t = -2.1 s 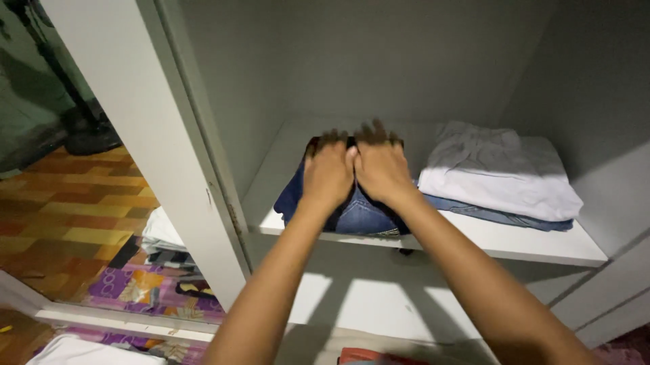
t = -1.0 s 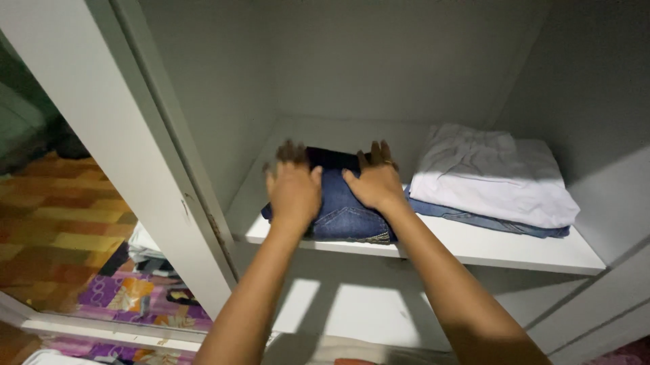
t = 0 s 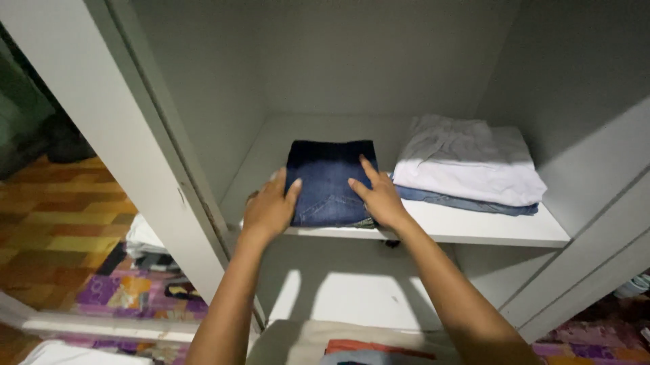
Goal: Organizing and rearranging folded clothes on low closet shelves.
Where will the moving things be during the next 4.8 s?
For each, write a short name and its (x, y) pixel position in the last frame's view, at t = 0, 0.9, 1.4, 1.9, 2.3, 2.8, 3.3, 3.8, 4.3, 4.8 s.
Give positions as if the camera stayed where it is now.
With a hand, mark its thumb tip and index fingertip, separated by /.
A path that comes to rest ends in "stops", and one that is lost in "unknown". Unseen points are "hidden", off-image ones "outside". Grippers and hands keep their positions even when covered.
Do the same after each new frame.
folded white garment: (467, 162) (467, 162) (467, 158) (475, 260) (382, 334) outside outside outside stops
light blue jeans: (462, 204) (462, 204) (462, 204) (462, 204) (462, 204) (462, 204) (462, 204) (462, 204) (474, 169) (499, 210)
left hand: (302, 185)/(285, 167) (275, 176)/(271, 174) (320, 219)/(323, 212) (419, 242)/(429, 228) (334, 345)/(330, 288) outside outside outside (421, 315)/(432, 324) (452, 253)/(451, 254)
right hand: (351, 183)/(363, 157) (464, 197)/(458, 167) (478, 182)/(472, 164) (526, 298)/(504, 265) (491, 364)/(463, 317) (299, 326)/(281, 323) (298, 336)/(285, 324) (446, 233)/(438, 215) (488, 204)/(486, 184) (484, 257)/(492, 243)

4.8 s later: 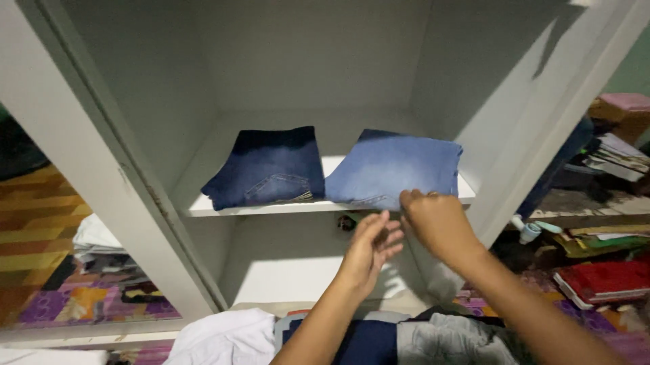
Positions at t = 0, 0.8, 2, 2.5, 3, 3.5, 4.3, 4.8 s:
light blue jeans: (398, 169) (443, 291) (435, 346) (457, 360) (415, 355) (422, 356) (414, 353) (370, 362)
left hand: (381, 218)/(384, 221) (383, 302)/(386, 271) outside/(456, 337) (347, 344)/(346, 319) (269, 364)/(274, 359) (318, 354)/(303, 329) outside/(482, 360) (134, 325)/(163, 284)
right hand: (407, 219)/(412, 206) (530, 268)/(495, 264) (508, 350)/(477, 335) (524, 359)/(516, 340) outside/(528, 336) outside/(528, 340) (542, 353)/(520, 335) (548, 348)/(540, 333)

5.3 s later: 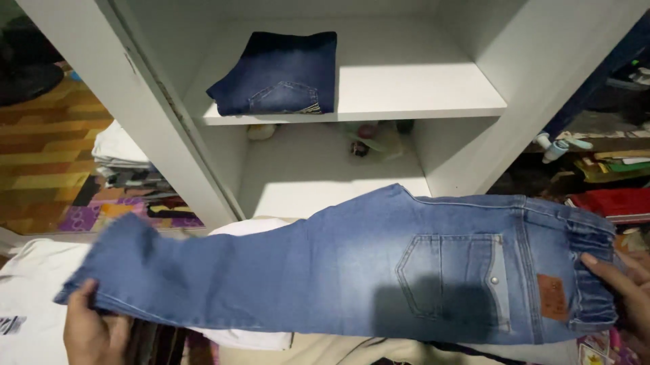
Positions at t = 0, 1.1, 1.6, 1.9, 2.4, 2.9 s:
left hand: (78, 284)/(91, 267) (81, 317)/(84, 304) (89, 316)/(92, 307) (90, 315)/(96, 299) (81, 314)/(89, 305) (79, 313)/(81, 301)
right hand: (586, 258)/(578, 253) (534, 197)/(533, 196) (457, 213)/(466, 193) (392, 202)/(398, 184) (385, 192)/(391, 190) (370, 218)/(375, 191)

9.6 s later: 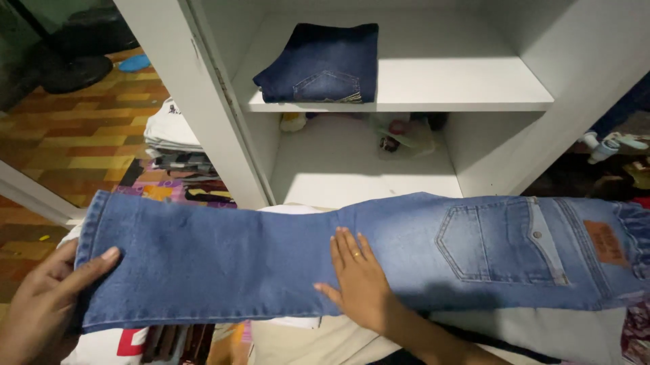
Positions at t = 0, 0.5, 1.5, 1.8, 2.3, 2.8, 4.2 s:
light blue jeans: (366, 259) (394, 256) (493, 242) (497, 249) (496, 255) (495, 254) (481, 254)
left hand: (112, 254)/(121, 247) (244, 189)/(237, 165) (374, 199)/(359, 217) (400, 194)/(383, 212) (395, 194)/(378, 214) stops
right hand: (316, 286)/(334, 239) (369, 212)/(356, 202) (602, 205)/(571, 190) (628, 222)/(612, 202) outside outside (605, 199)/(631, 204)

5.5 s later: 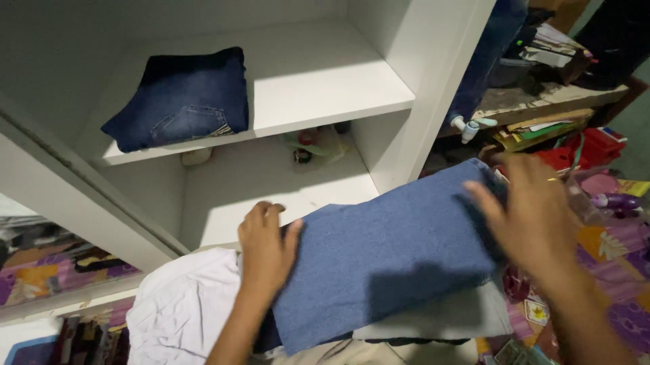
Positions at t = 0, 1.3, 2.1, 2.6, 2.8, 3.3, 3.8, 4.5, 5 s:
light blue jeans: (386, 255) (393, 248) (398, 249) (415, 245) (435, 234) (419, 264) (439, 250) (449, 234) (447, 239)
left hand: (303, 223)/(286, 212) (298, 277)/(263, 252) (293, 277)/(271, 290) (345, 257)/(338, 235) (382, 245)/(378, 236) (339, 249)/(358, 230) (353, 234)/(356, 230) (373, 187)/(362, 185) (362, 186)/(350, 183)
right hand: (464, 184)/(500, 165) (344, 302)/(355, 246) (381, 264)/(372, 224) (379, 352)/(385, 250) outside/(400, 289) (428, 311)/(431, 278) (465, 344)/(451, 322) (491, 270)/(463, 254) (477, 286)/(490, 281)

